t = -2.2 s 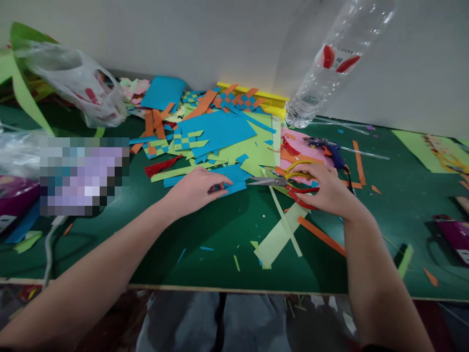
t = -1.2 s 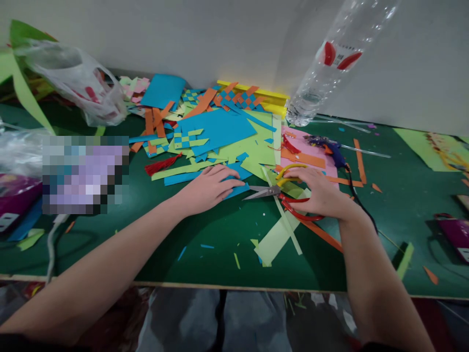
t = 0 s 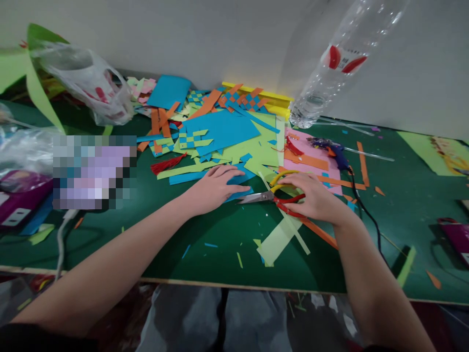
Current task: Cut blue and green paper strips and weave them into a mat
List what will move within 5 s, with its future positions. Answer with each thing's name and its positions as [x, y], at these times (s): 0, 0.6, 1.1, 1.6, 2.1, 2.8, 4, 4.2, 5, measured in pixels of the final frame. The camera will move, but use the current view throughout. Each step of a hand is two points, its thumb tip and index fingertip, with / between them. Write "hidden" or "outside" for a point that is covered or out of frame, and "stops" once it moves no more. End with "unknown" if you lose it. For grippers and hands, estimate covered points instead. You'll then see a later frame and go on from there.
scissors with red and yellow handles: [273, 196] [276, 195] [272, 195] [269, 197] [266, 203] [294, 190] [282, 198] stops
left hand: [233, 191]/[248, 190] [232, 194]/[245, 186] [234, 192]/[248, 189] [233, 191]/[249, 190] [233, 191]/[250, 190] [237, 186]/[244, 176] [233, 193]/[241, 179] unknown
right hand: [282, 204]/[277, 186] [287, 203]/[281, 186] [283, 204]/[278, 187] [280, 205]/[274, 187] [277, 209]/[270, 193] [305, 200]/[299, 184] [294, 206]/[288, 190] stops

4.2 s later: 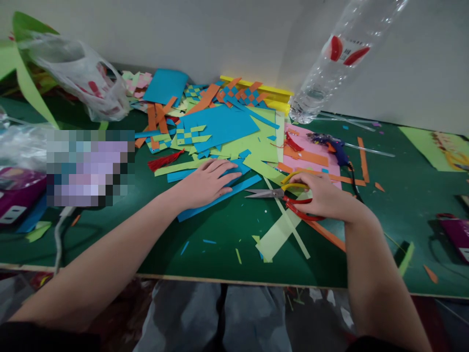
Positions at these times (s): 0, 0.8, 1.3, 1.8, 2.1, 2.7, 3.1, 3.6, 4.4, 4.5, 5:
scissors with red and yellow handles: [281, 194] [282, 193] [283, 193] [282, 193] [282, 194] [272, 193] [261, 193] [261, 191] [255, 195] [254, 196] [252, 199]
right hand: [293, 202]/[287, 185] [292, 202]/[288, 185] [292, 201]/[288, 185] [293, 202]/[288, 185] [293, 202]/[288, 185] [282, 202]/[279, 183] [272, 200]/[267, 183] [272, 199]/[265, 182] [266, 202]/[261, 185] [266, 202]/[260, 186] [263, 206]/[257, 190]

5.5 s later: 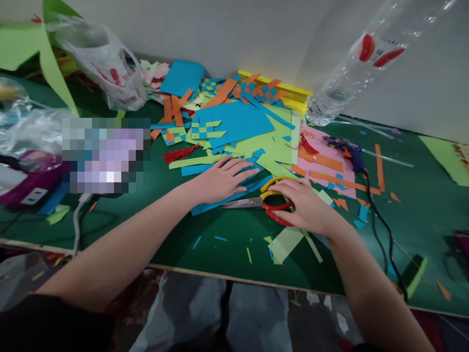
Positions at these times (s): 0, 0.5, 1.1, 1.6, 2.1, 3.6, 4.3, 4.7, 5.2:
scissors with red and yellow handles: [261, 202] [255, 205] [256, 205] [271, 199] [270, 199] [258, 201] [252, 203] [249, 204] [247, 209]
long blue paper strip: [231, 198] [231, 199] [232, 199] [241, 195] stops
right hand: [271, 210]/[267, 192] [264, 214]/[261, 196] [265, 215]/[264, 197] [280, 209]/[279, 192] [278, 208]/[277, 192] [267, 211]/[264, 194] [261, 213]/[259, 196] [258, 214]/[257, 197] [259, 216]/[253, 200]

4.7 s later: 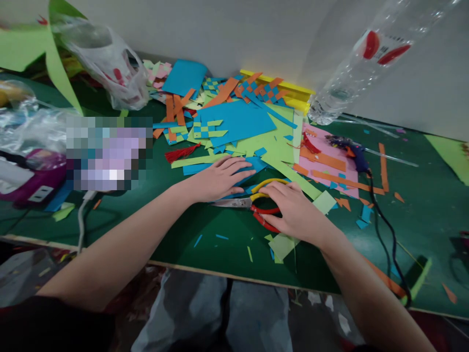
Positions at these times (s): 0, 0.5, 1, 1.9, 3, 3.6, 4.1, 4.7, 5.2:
scissors with red and yellow handles: [250, 203] [248, 208] [274, 203] [321, 160] stops
long blue paper strip: [240, 195] [240, 194] [241, 187] [247, 186] [244, 180] stops
wide lime green paper strip: [283, 169] [283, 169] [283, 169] [283, 169] [329, 141] [320, 116] [257, 146] [257, 165] [255, 173]
left hand: [243, 191]/[255, 173] [244, 191]/[256, 173] [237, 181]/[247, 160] [240, 188]/[245, 172] [241, 184]/[249, 179] [244, 186]/[255, 179] [250, 167]/[246, 173] [251, 169]/[252, 172] [253, 178]/[258, 169]
right hand: [259, 213]/[257, 197] [260, 216]/[254, 200] [283, 211]/[278, 195] [323, 173]/[335, 159] [332, 161]/[327, 159] [337, 118]/[337, 112] [263, 155]/[260, 151] [263, 171]/[260, 169] [257, 181]/[252, 175]

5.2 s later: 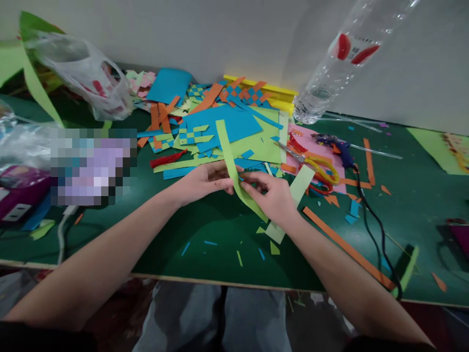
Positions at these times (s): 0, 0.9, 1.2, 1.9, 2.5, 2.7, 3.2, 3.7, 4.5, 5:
wide lime green paper strip: [234, 176] [217, 151] [227, 164] [257, 180] [259, 175] [263, 172] [282, 175] [294, 167] [301, 180] [306, 181]
left hand: [236, 181]/[243, 172] [223, 157]/[228, 152] [233, 171]/[237, 164] [240, 191]/[243, 171] [241, 196]/[237, 173] [237, 188]/[229, 183] [236, 187]/[232, 187] [237, 186]/[235, 171] [237, 184]/[235, 187] [238, 187]/[237, 187]
right hand: [242, 184]/[238, 178] [247, 176]/[237, 172] [231, 199]/[225, 189] [252, 174]/[253, 180] [258, 167]/[265, 197] [259, 167]/[265, 196] [237, 190]/[239, 172] [245, 179]/[249, 171] [242, 181]/[250, 173] [243, 181]/[253, 176]

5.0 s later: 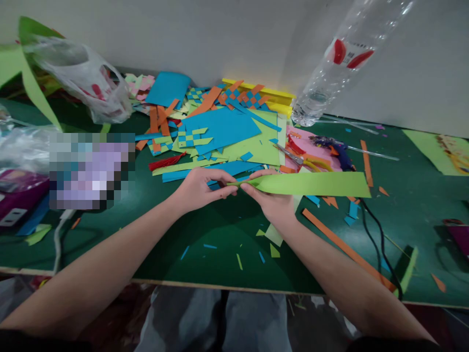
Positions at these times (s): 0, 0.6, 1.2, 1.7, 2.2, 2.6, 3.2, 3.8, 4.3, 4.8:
wide lime green paper strip: [305, 184] [307, 184] [306, 183] [307, 183] [314, 189] [294, 177] [285, 168] [295, 179] [290, 172] [285, 170]
left hand: [238, 190]/[237, 190] [237, 190]/[235, 194] [236, 189]/[236, 193] [236, 190]/[236, 193] [238, 193]/[236, 195] [236, 187]/[228, 195] [232, 184]/[225, 192] [237, 190]/[231, 199] [237, 189]/[230, 198] [234, 187]/[228, 196]
right hand: [243, 184]/[252, 179] [244, 184]/[252, 182] [243, 185]/[252, 182] [243, 184]/[253, 182] [240, 185]/[249, 186] [246, 182]/[247, 178] [249, 182]/[250, 169] [243, 183]/[246, 180] [256, 172]/[257, 172] [261, 167]/[261, 169]

